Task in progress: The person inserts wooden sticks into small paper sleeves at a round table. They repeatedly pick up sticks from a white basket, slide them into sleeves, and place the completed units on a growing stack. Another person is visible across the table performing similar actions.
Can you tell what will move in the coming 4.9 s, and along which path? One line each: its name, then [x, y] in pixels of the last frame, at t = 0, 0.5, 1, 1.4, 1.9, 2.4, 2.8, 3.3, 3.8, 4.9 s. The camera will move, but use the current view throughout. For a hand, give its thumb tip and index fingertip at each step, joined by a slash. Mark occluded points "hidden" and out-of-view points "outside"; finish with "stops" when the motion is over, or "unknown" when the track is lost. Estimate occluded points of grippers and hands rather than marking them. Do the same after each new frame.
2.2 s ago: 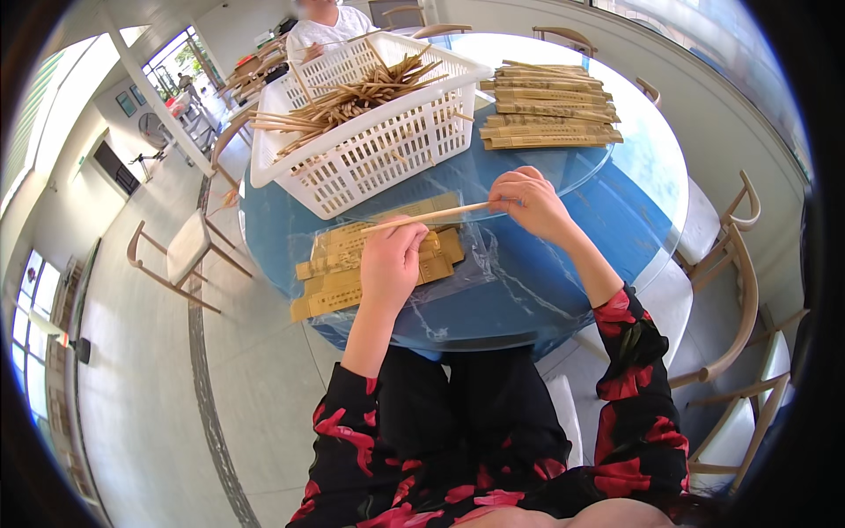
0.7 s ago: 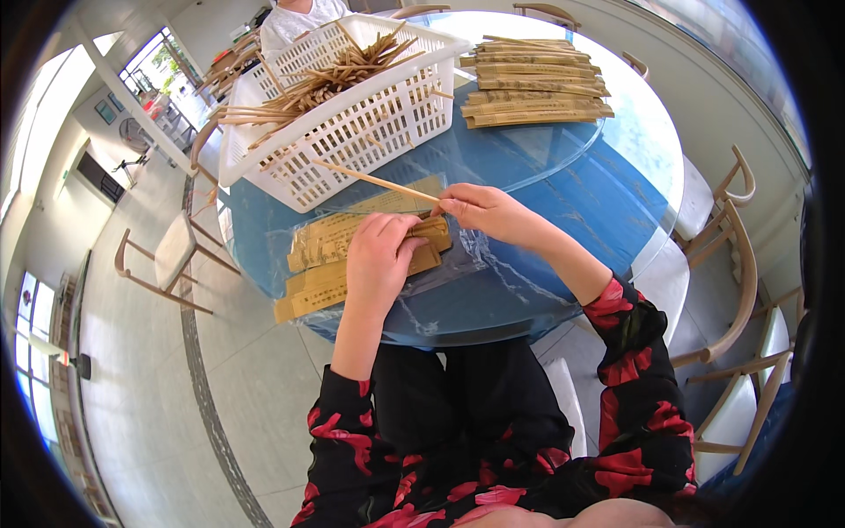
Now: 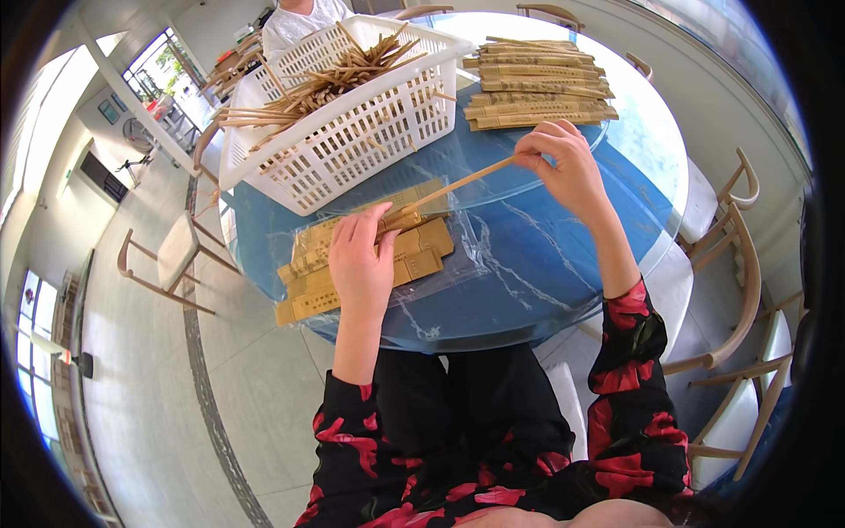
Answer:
wooden chopstick: [462, 182] [464, 186] [460, 201] [460, 206] [443, 216] [427, 210] [419, 223] [430, 217] [421, 222] hidden
tan printed paper sleeve: [349, 242] [345, 243] [348, 243] [344, 248] [346, 251] [340, 255] [348, 246] [364, 235] [366, 223] [358, 245]
left hand: [392, 231]/[386, 209] [393, 231]/[389, 208] [406, 227]/[406, 201] [402, 232]/[410, 209] [398, 234]/[400, 230] [390, 232]/[386, 229] [408, 234]/[405, 229] [402, 229]/[399, 227] [406, 230]/[400, 233] [348, 245]/[357, 231]
right hand: [517, 157]/[519, 152] [517, 164]/[505, 158] [483, 190]/[486, 188] [475, 200]/[473, 198] [469, 206]/[469, 204] [490, 169]/[487, 184] [465, 204]/[452, 218] [493, 185]/[455, 201] [480, 219]/[452, 229] [445, 277]/[429, 262]

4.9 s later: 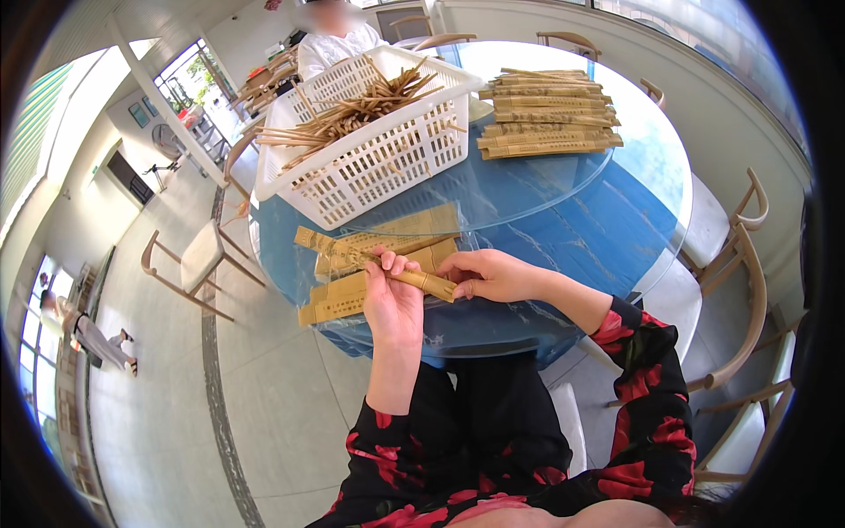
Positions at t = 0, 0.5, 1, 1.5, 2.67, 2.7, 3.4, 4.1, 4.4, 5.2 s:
tan printed paper sleeve: [375, 260] [385, 267] [379, 272] [380, 266] [547, 125] [551, 124] hidden hidden hidden hidden
left hand: [366, 260]/[375, 247] [375, 265]/[383, 258] [372, 268]/[382, 258] [390, 260]/[403, 251] [440, 256]/[452, 253] [441, 256]/[452, 254] [325, 108]/[327, 102] [316, 119]/[315, 120] [308, 111]/[304, 115] [397, 262]/[393, 266]
right hand: [452, 293]/[439, 279] [452, 283]/[452, 289] [454, 281]/[456, 284] [464, 267]/[462, 262] [564, 137]/[562, 123] [558, 141]/[556, 127] [462, 191]/[453, 182] [459, 193]/[454, 190] [468, 191]/[462, 188] [458, 179]/[440, 202]

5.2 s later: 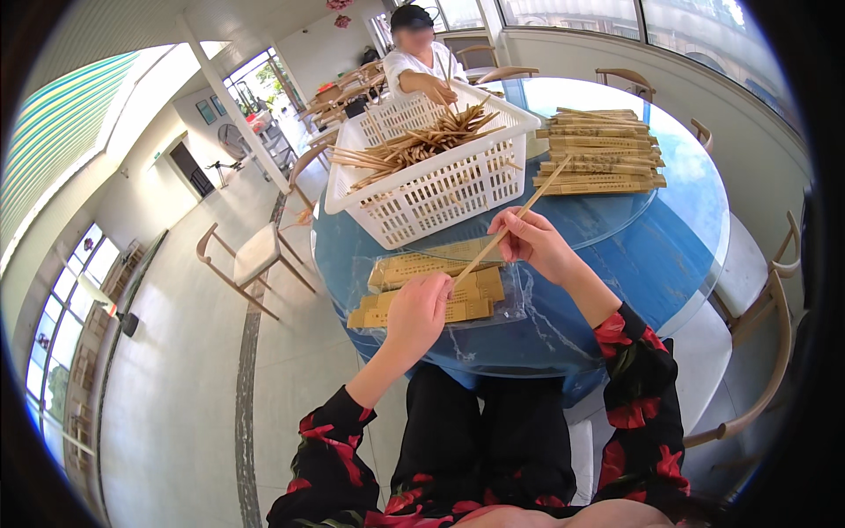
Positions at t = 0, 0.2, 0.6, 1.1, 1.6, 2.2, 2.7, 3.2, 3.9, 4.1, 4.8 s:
wooden chopstick: [508, 226] [555, 191] [505, 228] [494, 283] [490, 287] [498, 222] [478, 262] [472, 271] [473, 272] [474, 268] [485, 253]
tan printed paper sleeve: [417, 314] [417, 314] [421, 318] [418, 316] [422, 315] [389, 266] [422, 277] [441, 285] [441, 283] [442, 281] [444, 267]
left hand: [446, 283]/[442, 286] [451, 299]/[445, 281] [465, 317]/[456, 295] [466, 318]/[462, 299] [457, 307]/[458, 296] [396, 258]/[397, 246] [434, 274]/[426, 262] [467, 284]/[470, 283] [467, 286]/[466, 282] [470, 286]/[467, 281] [484, 284]/[486, 256]
right hand: [508, 213]/[490, 232] [563, 165]/[550, 185] [504, 233]/[510, 232] [494, 292]/[493, 286] [493, 295]/[489, 288] [506, 229]/[505, 226] [490, 281]/[503, 279] [490, 289]/[493, 286] [490, 289]/[494, 290] [489, 288]/[492, 288] [497, 272]/[508, 270]

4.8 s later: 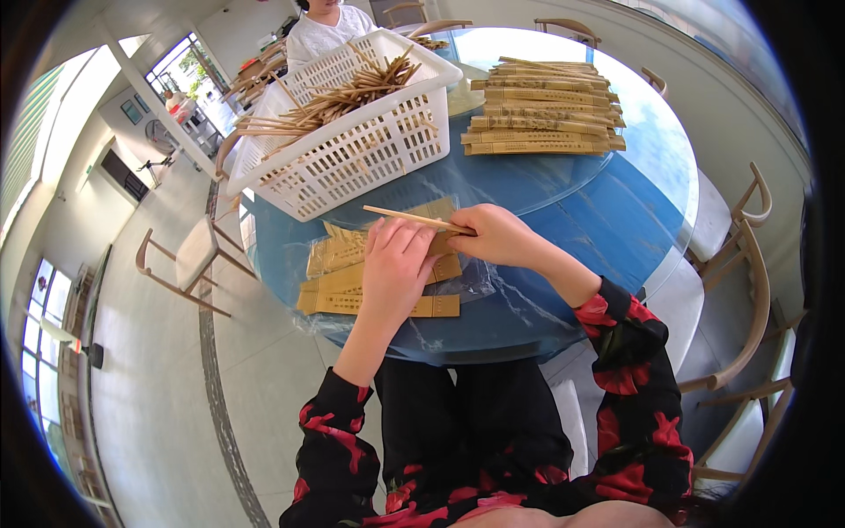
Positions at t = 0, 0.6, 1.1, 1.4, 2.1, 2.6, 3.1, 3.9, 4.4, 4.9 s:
wooden chopstick: [430, 222] [427, 225] [430, 227] [439, 224] [481, 217] [489, 226] [481, 240] [439, 234] [434, 242] [419, 234]
tan printed paper sleeve: [385, 243] [379, 255] [380, 263] [377, 260] [364, 259] [365, 273] [363, 269] [366, 239] [382, 243] [368, 247]
left hand: [434, 257]/[432, 226] [441, 263]/[433, 235] [437, 261]/[437, 235] [433, 260]/[431, 231] [412, 247]/[408, 222] [429, 257]/[426, 225] [415, 260]/[417, 255] [411, 251]/[408, 238] [423, 260]/[425, 250] [389, 245]/[389, 241]
right hand: [447, 242]/[460, 237] [450, 247]/[461, 245] [443, 246]/[456, 249] [445, 236]/[449, 236] [500, 210]/[494, 213] [483, 222]/[480, 231] [474, 238]/[470, 242] [466, 232]/[460, 236] [456, 242]/[446, 236] [469, 224]/[461, 221]

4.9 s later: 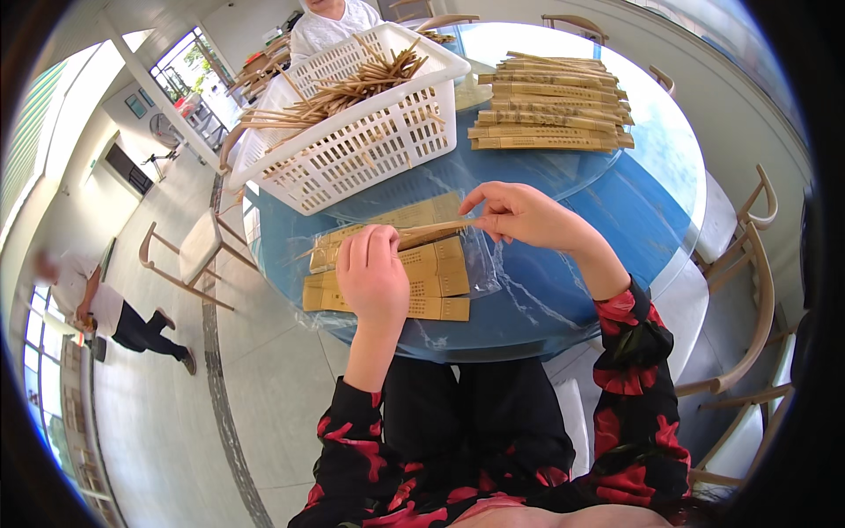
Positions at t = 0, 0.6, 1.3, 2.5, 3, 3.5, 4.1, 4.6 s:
tan printed paper sleeve: [370, 243] [371, 238] [382, 246] [381, 239] [386, 237] [390, 233] [382, 244] [373, 240]
wooden chopstick: hidden hidden hidden hidden hidden hidden [511, 138] [485, 161]
left hand: [391, 241]/[391, 237] [401, 247]/[401, 245] [426, 258]/[432, 253] [448, 263]/[454, 244] [459, 263]/[463, 243] [458, 252]/[464, 237] [441, 249]/[443, 246] [414, 248]/[414, 246]
right hand: [474, 219]/[465, 217] [457, 231]/[445, 225] [451, 245]/[434, 242] [379, 86]/[377, 81] [371, 79]/[373, 76] [341, 56]/[343, 52] [527, 63]/[515, 63] [484, 185]/[471, 134]

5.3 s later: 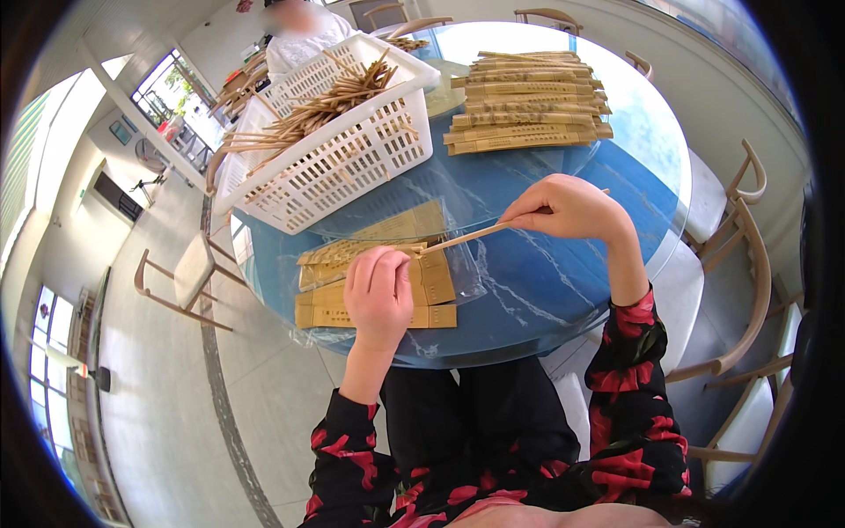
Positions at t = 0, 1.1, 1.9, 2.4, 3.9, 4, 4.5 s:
tan printed paper sleeve: [362, 252] [359, 260] [342, 282] [338, 278] [362, 241] [359, 237] [351, 239]
wooden chopstick: [508, 224] [504, 238] [479, 238] [490, 236] [462, 204] [459, 198] [435, 192]
left hand: [401, 260]/[400, 260] [413, 267]/[409, 257] [396, 269]/[392, 250] [364, 277]/[357, 258] [401, 230]/[399, 222] [400, 223]/[399, 216] [379, 217]/[382, 211]
right hand: [516, 224]/[506, 222] [505, 236]/[498, 237] [478, 236]/[471, 236] [485, 235]/[478, 236] [446, 220]/[434, 209] [442, 215]/[430, 203] [490, 143]/[476, 153]

